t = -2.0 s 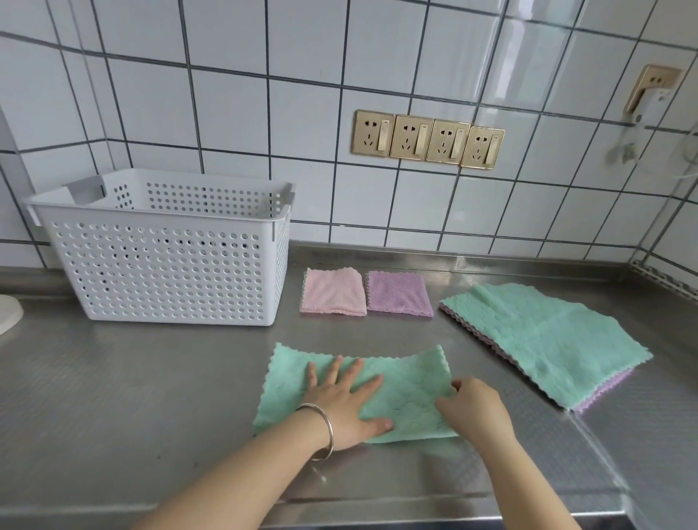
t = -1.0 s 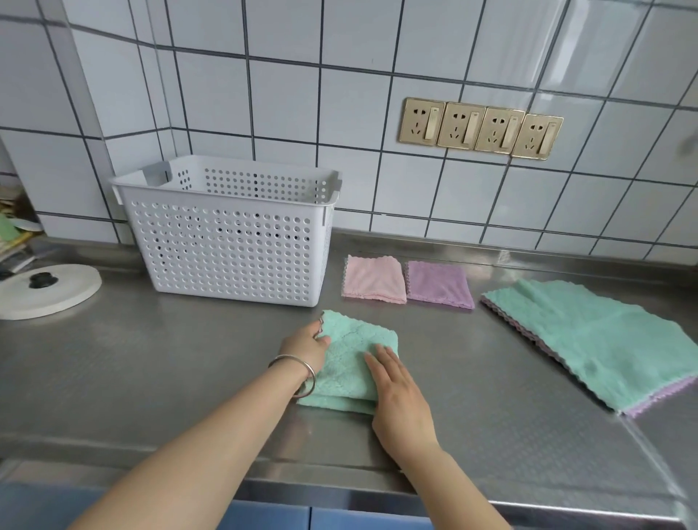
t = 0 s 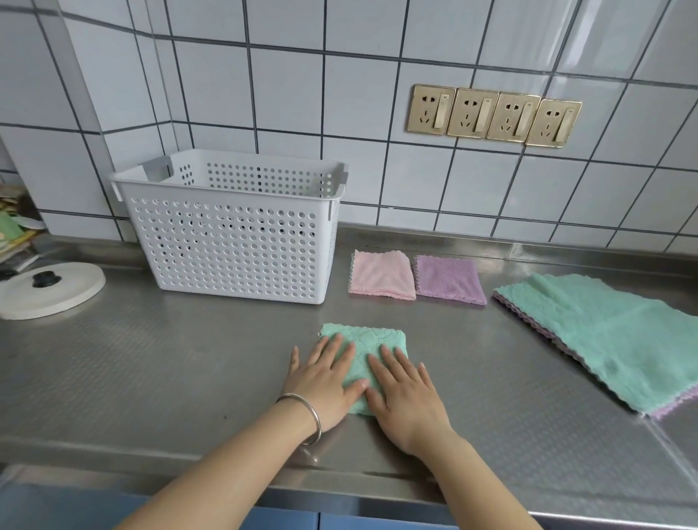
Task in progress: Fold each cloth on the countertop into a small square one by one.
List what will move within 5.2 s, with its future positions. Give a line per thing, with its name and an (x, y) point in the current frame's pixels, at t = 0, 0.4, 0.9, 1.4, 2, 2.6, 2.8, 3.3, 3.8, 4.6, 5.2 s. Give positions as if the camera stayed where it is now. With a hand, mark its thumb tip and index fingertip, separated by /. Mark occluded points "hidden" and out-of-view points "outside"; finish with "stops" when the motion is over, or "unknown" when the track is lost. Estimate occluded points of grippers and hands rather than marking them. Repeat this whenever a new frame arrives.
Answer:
mint green cloth: (361, 366) (360, 372) (394, 304) (391, 261) (385, 264) (381, 268) stops
green and pink two-sided cloth: (611, 337) (611, 337) (611, 337) (611, 337) (611, 337) (611, 337) (611, 337) (593, 329) (604, 329) (557, 318) (445, 236)
left hand: (362, 376)/(352, 338) (337, 365)/(303, 359) (359, 302)/(360, 288) (362, 255)/(369, 252) (382, 273)/(372, 259) (442, 266)/(431, 254) (507, 302)/(507, 283) (579, 346)/(581, 339) (543, 314)/(563, 316) (511, 255)/(498, 267) (374, 152)/(389, 154)
right hand: (364, 383)/(368, 348) (401, 389)/(418, 364) (423, 323)/(433, 296) (412, 272)/(425, 260) (401, 284)/(397, 261) (506, 322)/(505, 307) (584, 359)/(595, 352) (588, 357)/(627, 396) (625, 351)/(650, 355) (696, 282)/outside (580, 192)/(562, 188)

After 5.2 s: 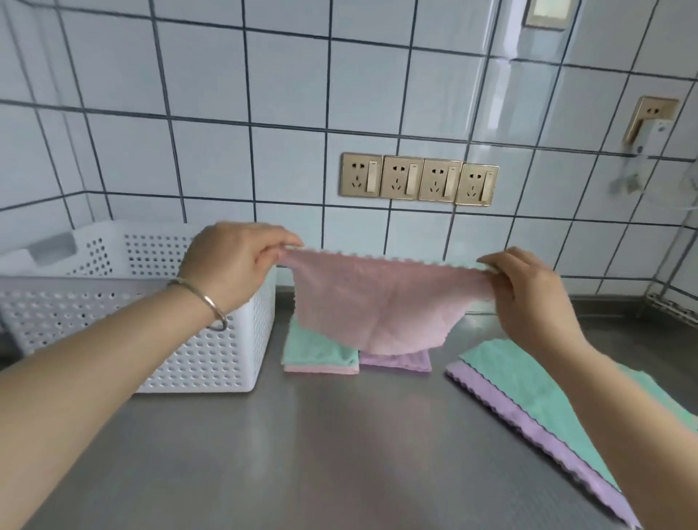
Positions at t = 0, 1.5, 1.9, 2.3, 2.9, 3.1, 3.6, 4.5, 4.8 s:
green and pink two-sided cloth: (384, 301) outside (371, 488) (363, 487) (366, 493) (366, 494) (338, 478) (296, 500) (304, 495)
left hand: (279, 236)/(300, 235) outside (262, 436)/(258, 463) (266, 432)/(252, 441) outside/(393, 460) outside/(394, 458) (347, 440)/(344, 441) (266, 467)/(247, 411) (299, 505)/(296, 449)
right hand: (497, 266)/(481, 260) outside (458, 457)/(468, 478) (457, 449)/(459, 461) (460, 519)/(488, 460) (472, 527)/(497, 467) outside/(318, 513) outside/(299, 490) (302, 512)/(307, 457)

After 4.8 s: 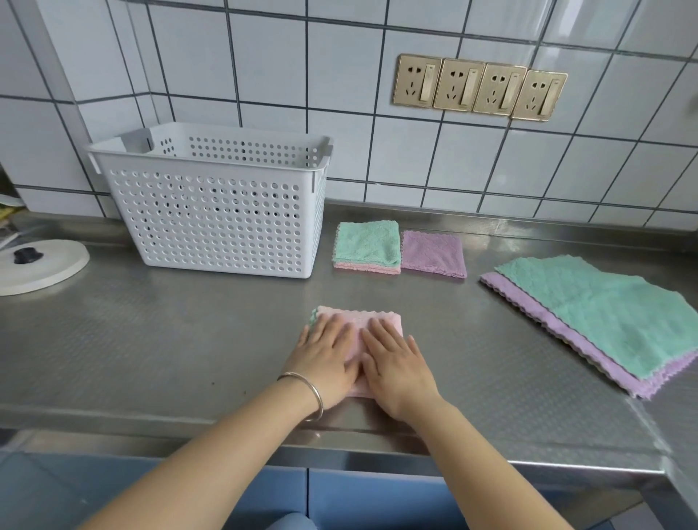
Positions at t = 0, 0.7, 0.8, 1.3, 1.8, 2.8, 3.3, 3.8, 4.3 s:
green and pink two-sided cloth: (358, 348) (354, 352) (356, 351) (429, 219) (434, 244) stops
green and pink two-sided cloth: (603, 309) (603, 309) (603, 309) (603, 309) (603, 309) (602, 302) (612, 247) (461, 213) (395, 300)
left hand: (356, 350)/(351, 316) (324, 348)/(298, 360) (325, 343)/(305, 358) (395, 216)/(401, 211) (406, 240)/(414, 244) (561, 332)/(574, 320) (564, 204)/(562, 197) (435, 131)/(414, 136) (320, 333)/(333, 323)
right hand: (363, 347)/(361, 321) (394, 355)/(406, 367) (392, 358)/(400, 371) (453, 219)/(466, 223) (456, 252)/(464, 249) (631, 392)/(627, 367) outside (549, 145)/(541, 159) (487, 355)/(459, 331)

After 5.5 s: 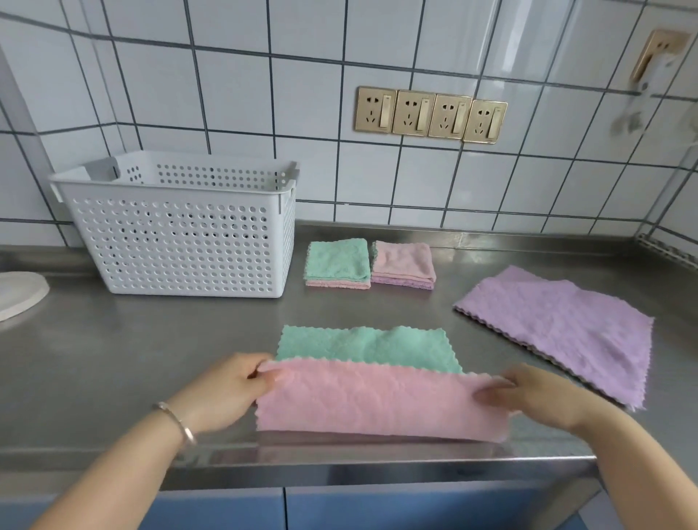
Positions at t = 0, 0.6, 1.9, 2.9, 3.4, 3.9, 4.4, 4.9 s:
green and pink two-sided cloth: (374, 377) (370, 358) (351, 352) (311, 354) (312, 355) (305, 355) (309, 356) (313, 356)
left hand: (285, 372)/(263, 393) (293, 316)/(287, 324) (396, 367)/(391, 339) (283, 334)/(275, 325) (287, 326)/(282, 327) (268, 331)/(261, 322) (304, 356)/(294, 324) (282, 345)/(267, 356)
right hand: (474, 400)/(511, 413) (439, 335)/(444, 345) (405, 337)/(422, 299) (352, 365)/(331, 334) (354, 378)/(329, 355) (340, 386)/(315, 366) (313, 354)/(318, 331) (354, 359)/(360, 368)

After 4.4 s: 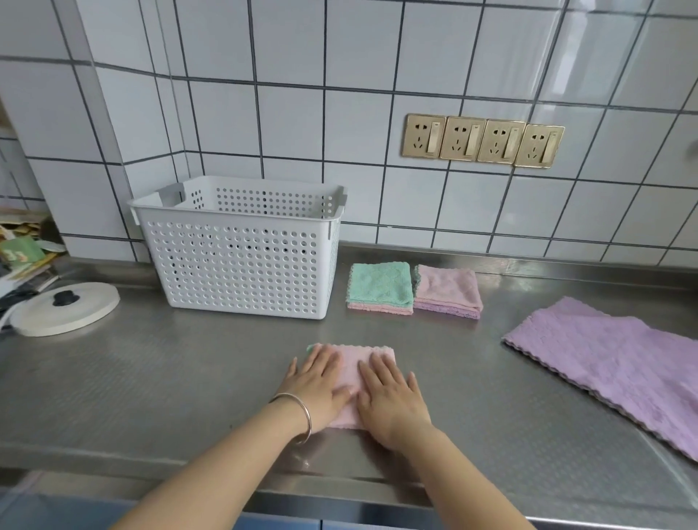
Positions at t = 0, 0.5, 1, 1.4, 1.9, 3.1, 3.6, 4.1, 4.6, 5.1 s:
green and pink two-sided cloth: (350, 382) (359, 381) (396, 264) (381, 273) stops
purple and gray two-sided cloth: (616, 363) (616, 363) (616, 363) (616, 363) (616, 363) (661, 371) (629, 291) (462, 245) (415, 384) (410, 413)
left hand: (347, 384)/(337, 349) (326, 370)/(312, 381) (369, 273)/(370, 246) (355, 283)/(353, 264) (358, 287)/(352, 268) (600, 368)/(590, 371) (581, 212)/(567, 218) (404, 163)/(393, 168) (347, 419)/(345, 402) unknown
right hand: (357, 383)/(362, 359) (399, 391)/(405, 403) (421, 273)/(426, 279) (405, 282)/(410, 280) (409, 287)/(409, 283) (645, 399)/(649, 401) outside (566, 220)/(557, 217) (534, 455)/(496, 436) (510, 507)/(490, 482)

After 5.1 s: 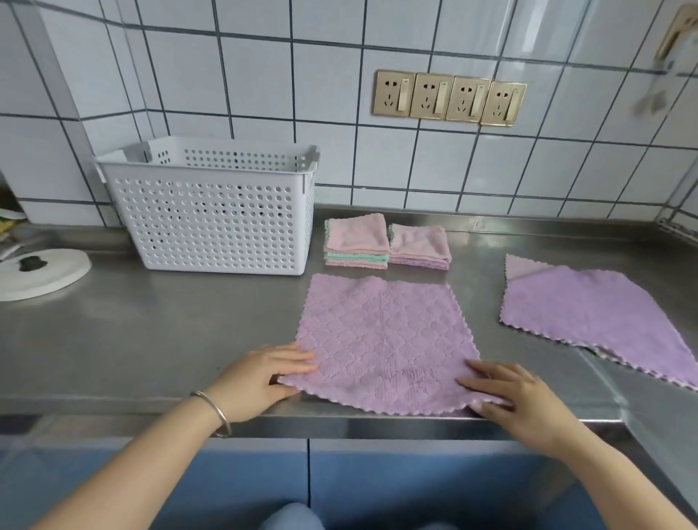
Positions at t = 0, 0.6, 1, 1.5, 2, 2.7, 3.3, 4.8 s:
purple and gray two-sided cloth: (384, 344) (397, 353) (384, 344) (389, 341) (386, 343) (370, 306) (343, 330) (342, 301)
right hand: (468, 405)/(452, 390) (478, 320)/(491, 340) (452, 301)/(452, 310) (465, 317)/(489, 302) (449, 349)/(474, 349) (383, 329)/(360, 300) (383, 386)/(358, 344) (386, 297)/(389, 250)

